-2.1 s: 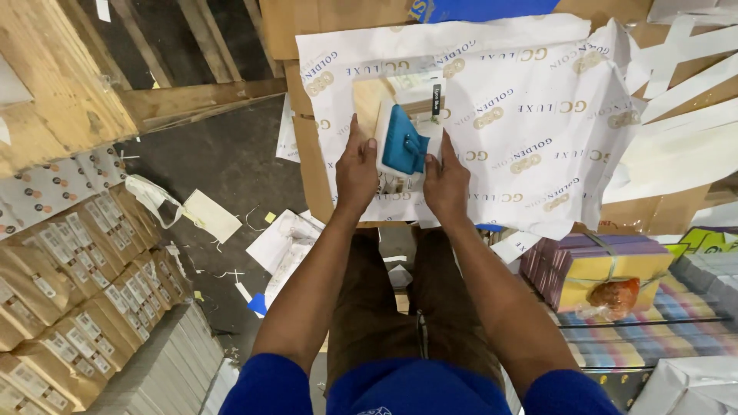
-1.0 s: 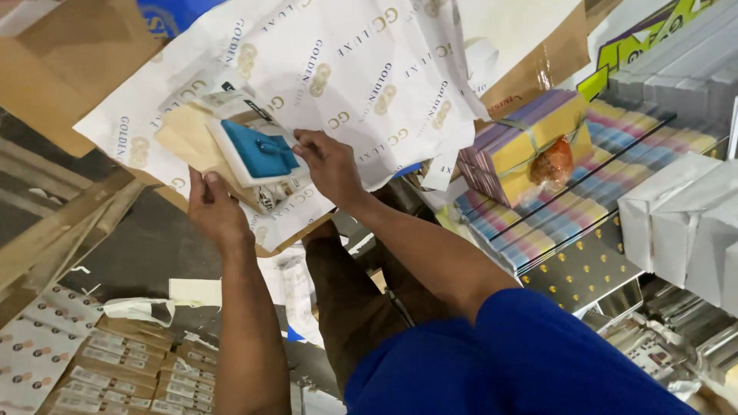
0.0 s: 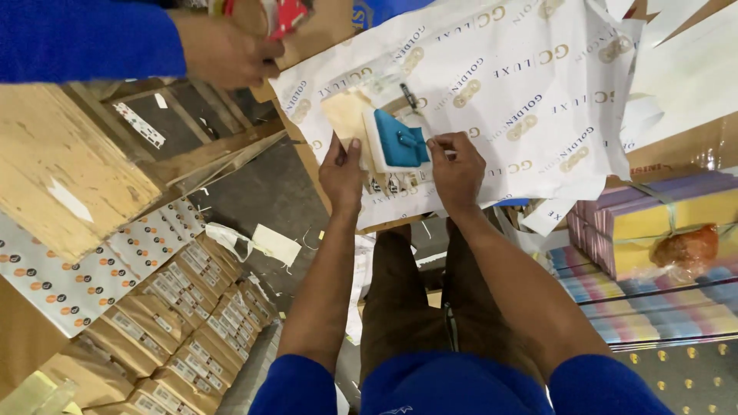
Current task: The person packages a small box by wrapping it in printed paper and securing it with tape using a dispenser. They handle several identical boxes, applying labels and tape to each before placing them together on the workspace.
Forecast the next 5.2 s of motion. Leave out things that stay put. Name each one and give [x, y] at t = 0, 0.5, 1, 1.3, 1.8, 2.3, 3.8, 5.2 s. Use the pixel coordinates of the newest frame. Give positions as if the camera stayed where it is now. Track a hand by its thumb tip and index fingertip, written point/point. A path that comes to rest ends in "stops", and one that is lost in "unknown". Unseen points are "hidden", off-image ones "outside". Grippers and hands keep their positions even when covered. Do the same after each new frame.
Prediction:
box-like stack of cards with teal bed picture: [381, 134] [382, 137] [381, 140] [382, 143] [354, 129] [354, 129] [396, 183] [399, 141]
single card with teal bed picture: [381, 134] [379, 136] [380, 138] [385, 140] [540, 172] [588, 265] [628, 276] hidden
left hand: [356, 142]/[335, 131] [360, 142]/[337, 130] [359, 145]/[338, 134] [356, 144]/[339, 134] [296, 142]/[296, 141] [291, 140]/[292, 145] [392, 199]/[386, 198] [387, 150]/[373, 147]
right hand: [432, 141]/[438, 141] [428, 141]/[436, 138] [428, 143]/[435, 139] [431, 143]/[434, 146] [544, 195]/[533, 201] [574, 285]/[563, 289] [609, 279]/[603, 284] [434, 144]/[442, 126]

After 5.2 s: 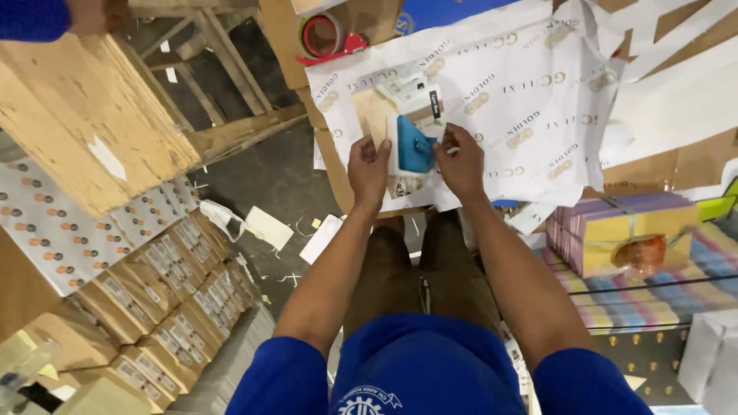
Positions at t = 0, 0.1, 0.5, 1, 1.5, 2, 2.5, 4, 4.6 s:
box-like stack of cards with teal bed picture: [400, 136] [404, 129] [417, 130] [412, 124] [410, 121] [410, 121] [398, 123] [403, 123] [410, 134]
left hand: [388, 143]/[374, 138] [382, 146]/[365, 139] [372, 160]/[380, 171] [377, 153]/[373, 155] [374, 145]/[374, 147] [375, 124]/[375, 121] [371, 118]/[345, 94] [370, 87]/[374, 81] [385, 106]/[390, 88]
right hand: [436, 143]/[445, 125] [439, 139]/[448, 128] [440, 132]/[455, 114] [437, 131]/[445, 103] [434, 127]/[446, 97] [438, 132]/[446, 99] [421, 128]/[431, 100] [407, 174]/[413, 173] [430, 135]/[443, 110]

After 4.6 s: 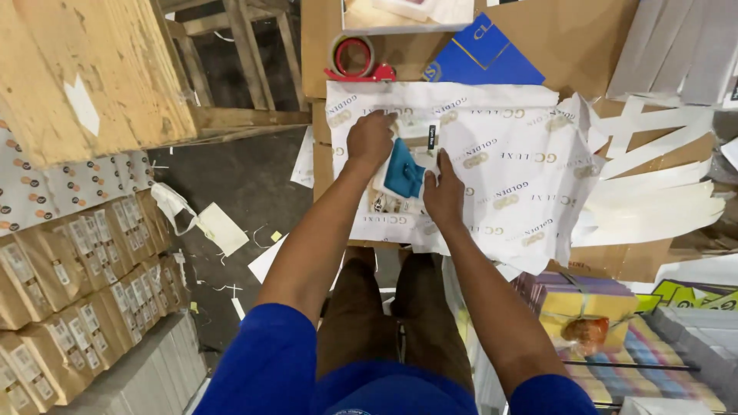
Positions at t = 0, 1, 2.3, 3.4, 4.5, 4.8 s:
box-like stack of cards with teal bed picture: [405, 165] [396, 157] [376, 174] [401, 150] [407, 148] [411, 145]
white printed wrapping paper: [459, 167] [459, 167] [436, 147] [453, 155] stops
left hand: [388, 132]/[396, 116] [372, 152]/[376, 163] [340, 180]/[330, 177] [368, 156]/[377, 174] [339, 165]/[317, 163] [341, 170]/[332, 164]
right hand: [429, 172]/[445, 150] [427, 167]/[440, 144] [429, 167]/[435, 143] [431, 166]/[444, 139] [440, 167]/[452, 139] [443, 165]/[454, 138]

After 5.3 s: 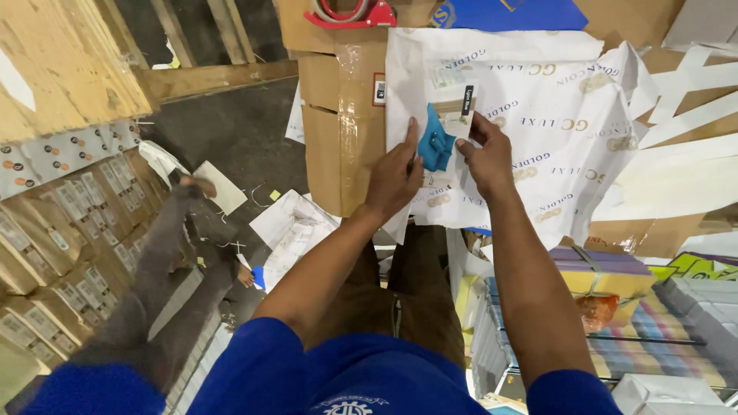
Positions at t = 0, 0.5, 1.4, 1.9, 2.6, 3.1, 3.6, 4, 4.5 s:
white printed wrapping paper: [502, 133] [497, 137] [501, 135] [500, 135] [510, 149] [440, 129] [450, 131] [507, 135] [485, 140]
left hand: [418, 159]/[414, 121] [402, 150]/[419, 113] [409, 163]/[424, 106] [412, 162]/[429, 89] [420, 159]/[441, 108] [424, 143]/[443, 104] [423, 150]/[441, 105] [422, 152]/[442, 101] [420, 153]/[438, 100]
right hand: [457, 143]/[470, 114] [461, 155]/[490, 133] [449, 164]/[486, 140] [444, 155]/[474, 122] [602, 194]/[594, 204] [389, 189]/[392, 164] [428, 199]/[426, 179] [623, 184]/[622, 187] [557, 212]/[576, 217]

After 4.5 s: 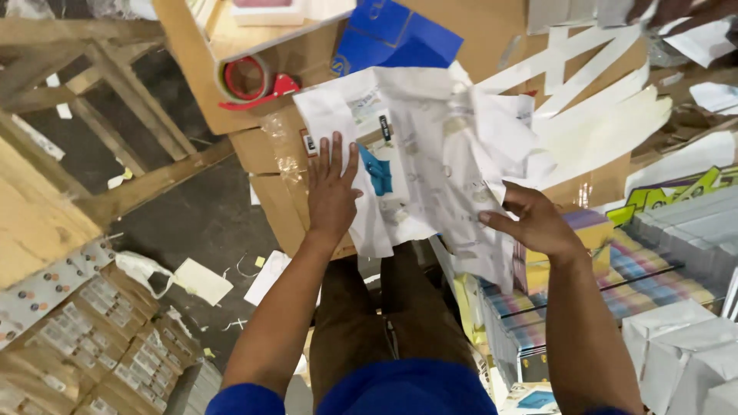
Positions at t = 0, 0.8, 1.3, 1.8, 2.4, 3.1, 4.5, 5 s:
white printed wrapping paper: [409, 167] [407, 147] [408, 133] [410, 139] [411, 146] [407, 147] [391, 163] [393, 160]
small gray cutter blade: [510, 52] hidden hidden hidden [512, 108] hidden hidden hidden
left hand: [360, 192]/[357, 145] [356, 192]/[351, 144] [409, 150]/[407, 120] [472, 52]/[500, 29] [459, 57]/[489, 77] [458, 80]/[486, 81] unknown
right hand: [490, 215]/[508, 215] [506, 32]/[524, 40] [531, 44]/[532, 43] [642, 64]/[640, 63] [505, 122]/[511, 113] [468, 87]/[472, 72] [471, 249]/[470, 245] [498, 239]/[500, 231]

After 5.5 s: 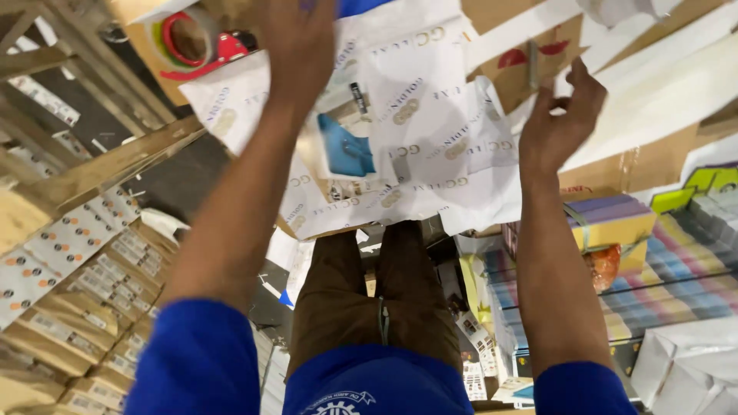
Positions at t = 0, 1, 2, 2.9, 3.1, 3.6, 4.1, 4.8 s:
white printed wrapping paper: [352, 127] [410, 115] [378, 125] [369, 116] [371, 124] [376, 117] [380, 113] [370, 111]
right hand: [541, 90]/[566, 68] [447, 177]/[450, 143] [381, 188]/[398, 157] [416, 226]/[420, 225] [413, 188]/[431, 158] [381, 127]/[376, 89] [384, 120]/[378, 81] [385, 120]/[413, 59]

